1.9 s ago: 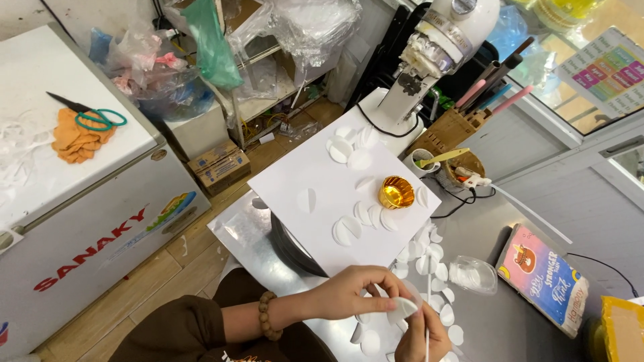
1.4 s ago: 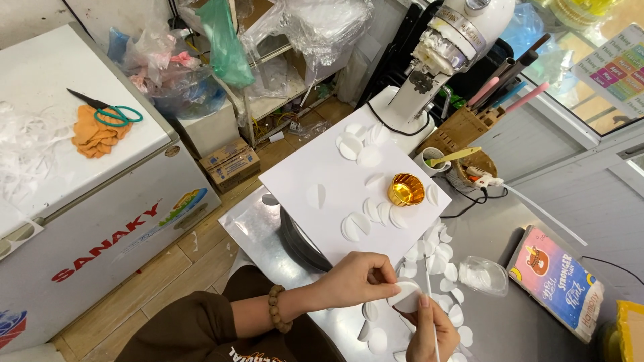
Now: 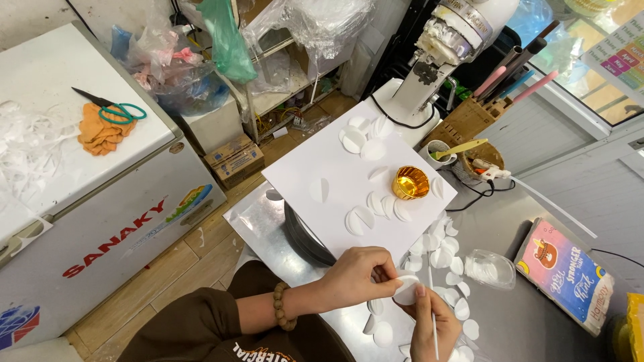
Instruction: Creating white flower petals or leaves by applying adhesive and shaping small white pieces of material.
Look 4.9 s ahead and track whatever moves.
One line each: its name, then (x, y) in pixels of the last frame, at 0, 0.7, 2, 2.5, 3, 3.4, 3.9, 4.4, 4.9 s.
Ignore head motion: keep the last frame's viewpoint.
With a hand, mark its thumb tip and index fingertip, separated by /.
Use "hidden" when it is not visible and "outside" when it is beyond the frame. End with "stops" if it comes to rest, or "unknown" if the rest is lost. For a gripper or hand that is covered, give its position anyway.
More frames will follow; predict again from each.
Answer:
thin white glue brush: (433, 312) (430, 312) (431, 307) (415, 312) (423, 309) (422, 309) (423, 309) (423, 306) (432, 299)
layered white paper petal: (406, 291) (406, 291) (407, 289) (394, 284) (403, 298) (406, 299) (401, 292) (401, 278) (407, 281)
left hand: (400, 285)/(389, 280) (396, 287)/(385, 281) (397, 291)/(402, 279) (394, 277)/(398, 273) (398, 326)/(419, 286) (391, 324)/(416, 287) (384, 319)/(417, 280) (400, 274)/(407, 261) (395, 301)/(414, 268)
right hand: (422, 288)/(411, 284) (419, 290)/(408, 285) (405, 298)/(409, 295) (388, 300)/(396, 301) (412, 300)/(405, 293) (410, 311)/(398, 291) (408, 311)/(404, 286) (402, 291)/(405, 280) (404, 285)/(415, 276)

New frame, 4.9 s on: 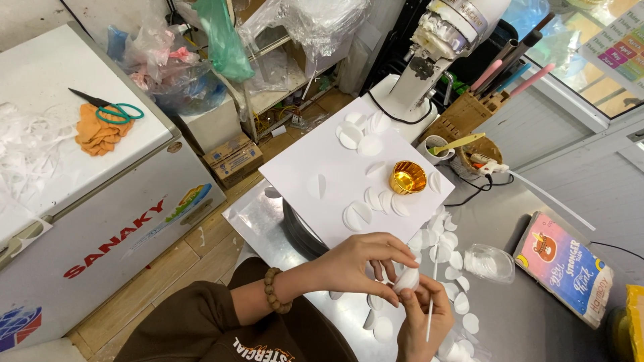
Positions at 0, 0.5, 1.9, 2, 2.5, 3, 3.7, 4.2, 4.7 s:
thin white glue brush: (432, 300) (433, 299) (434, 302) (434, 303) (434, 306) (430, 304) (428, 301) (427, 315) (431, 307)
layered white paper petal: (406, 282) (411, 283) (407, 284) (410, 284) (410, 293) (402, 292) stops
left hand: (395, 302)/(413, 268) (397, 300)/(417, 265) (398, 285)/(410, 275) (400, 285)/(409, 274) (398, 287)/(406, 285) (401, 287)/(399, 291) (392, 318)/(412, 283) (393, 316)/(414, 283) (390, 322)/(414, 284)
right hand: (404, 286)/(415, 276) (413, 292)/(421, 298) (398, 293)/(401, 297) (399, 295)/(402, 299) (401, 302)/(401, 300) (392, 298)/(395, 298) (401, 301)/(408, 301) (410, 305)/(416, 307) (415, 308)/(418, 310)

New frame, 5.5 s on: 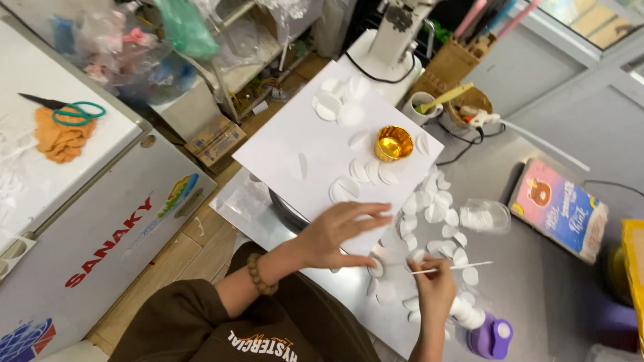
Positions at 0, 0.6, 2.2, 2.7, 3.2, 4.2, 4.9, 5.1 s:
thin white glue brush: (450, 267) (419, 252) hidden hidden hidden (413, 279) (403, 284) (407, 284)
folded white paper petal: (299, 166) (299, 166) (299, 166) (327, 192) (361, 225) (348, 252) (371, 262) (377, 265)
left hand: (375, 275)/(393, 225) (353, 236)/(357, 211) (326, 120)/(321, 112) (363, 141)/(350, 133) (351, 220)/(352, 213) (357, 253)/(356, 238) (388, 265)/(386, 256) (383, 256)/(401, 249)
right hand: (412, 263)/(424, 270) (390, 248)/(401, 254) (437, 251)/(437, 250) unknown

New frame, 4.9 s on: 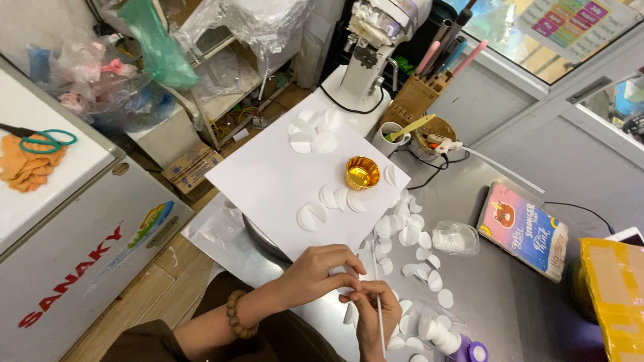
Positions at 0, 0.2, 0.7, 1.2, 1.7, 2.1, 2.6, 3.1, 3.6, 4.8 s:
thin white glue brush: (378, 302) (382, 301) (428, 251) (424, 270) (417, 299) (415, 300) (407, 290) (402, 292) (413, 297) (433, 222)
folded white paper petal: (345, 281) (350, 284) (328, 281) (334, 270) (369, 272) (357, 261) (374, 266) (380, 279) (384, 279) (335, 252)
folded white paper petal: hidden hidden (416, 236) (414, 249) (387, 277) (387, 269) (376, 270) (379, 281) (382, 280) (332, 253)
left hand: (359, 283)/(357, 274) (354, 274)/(371, 267) (327, 268)/(342, 256) (327, 258)/(338, 258) (369, 267)/(368, 261) (355, 246)/(351, 249) (367, 254)/(377, 245) (362, 268)/(378, 259) (364, 306)/(368, 297) (320, 267)/(329, 245)
right hand: (356, 290)/(358, 287) (357, 286)/(359, 284) (416, 241)/(422, 243) (415, 255)/(417, 256) (390, 286)/(391, 276) (390, 276)/(390, 274) (389, 276)/(386, 265) (401, 286)/(389, 286) (391, 285)/(398, 274) (428, 197)/(405, 193)

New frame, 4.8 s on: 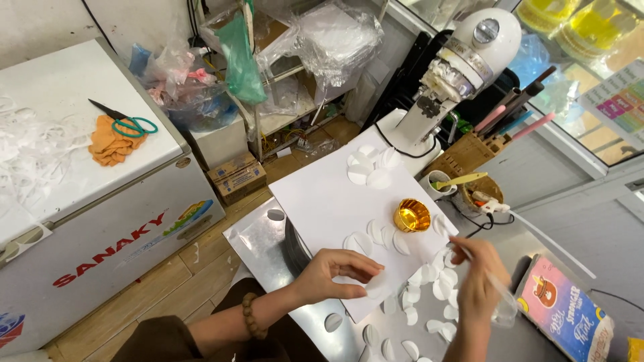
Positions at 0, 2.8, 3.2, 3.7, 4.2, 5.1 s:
thin white glue brush: (483, 271) (441, 284) (427, 308) (401, 354) (420, 354) (467, 269)
folded white paper petal: (376, 283) (369, 333) (394, 306) (401, 310) (399, 308) (378, 296)
folded white paper petal: (376, 283) (369, 333) (406, 324) (402, 315) (400, 310) (378, 296)
left hand: (363, 294)/(374, 273) (343, 314)/(392, 296) (373, 306)/(396, 289) (380, 319)/(396, 301) (390, 305)/(402, 301) (376, 300)/(369, 290)
right hand: (482, 246)/(456, 238) (418, 309)/(414, 290) (417, 336)/(417, 336) (413, 329)/(408, 323) (405, 325)/(409, 317) (453, 251)/(444, 239)

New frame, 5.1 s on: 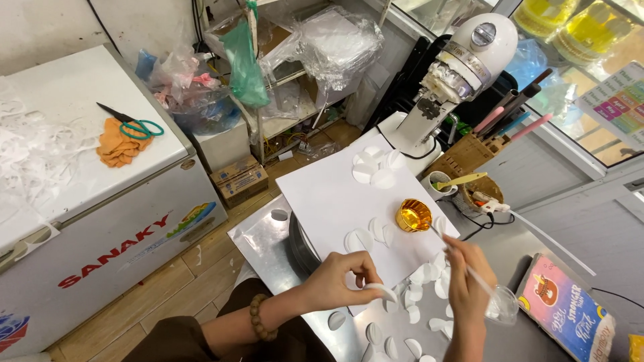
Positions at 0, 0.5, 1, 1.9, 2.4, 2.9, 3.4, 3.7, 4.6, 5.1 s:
thin white glue brush: (468, 266) (462, 262) (432, 303) (439, 323) (490, 318) outside outside outside (481, 351) (481, 349)
folded white paper petal: (381, 292) (374, 263) (386, 271) (399, 309) (473, 333) outside (472, 355) (460, 348) (443, 326) (444, 325)
folded white paper petal: (381, 292) (374, 263) (386, 271) (399, 309) (473, 333) outside (472, 355) (460, 348) (443, 326) (444, 325)
folded white paper petal: hidden hidden hidden hidden hidden hidden hidden (414, 343) (443, 315) (443, 320)
left hand: (379, 296)/(373, 286) (368, 253)/(365, 255) (378, 259)/(376, 262) (391, 294)/(397, 295) (401, 338)/(402, 349) (398, 325)/(395, 319) (402, 320)/(404, 312) (410, 343)/(411, 335) (431, 305)/(441, 303) (434, 311)/(442, 307)
right hand: (454, 248)/(445, 237) (455, 253)/(444, 246) (436, 308)/(431, 291) (424, 315)/(419, 297) (477, 335)/(468, 331) outside outside/(479, 359) (469, 357)/(467, 352) (454, 340)/(457, 336) (452, 333)/(454, 331)

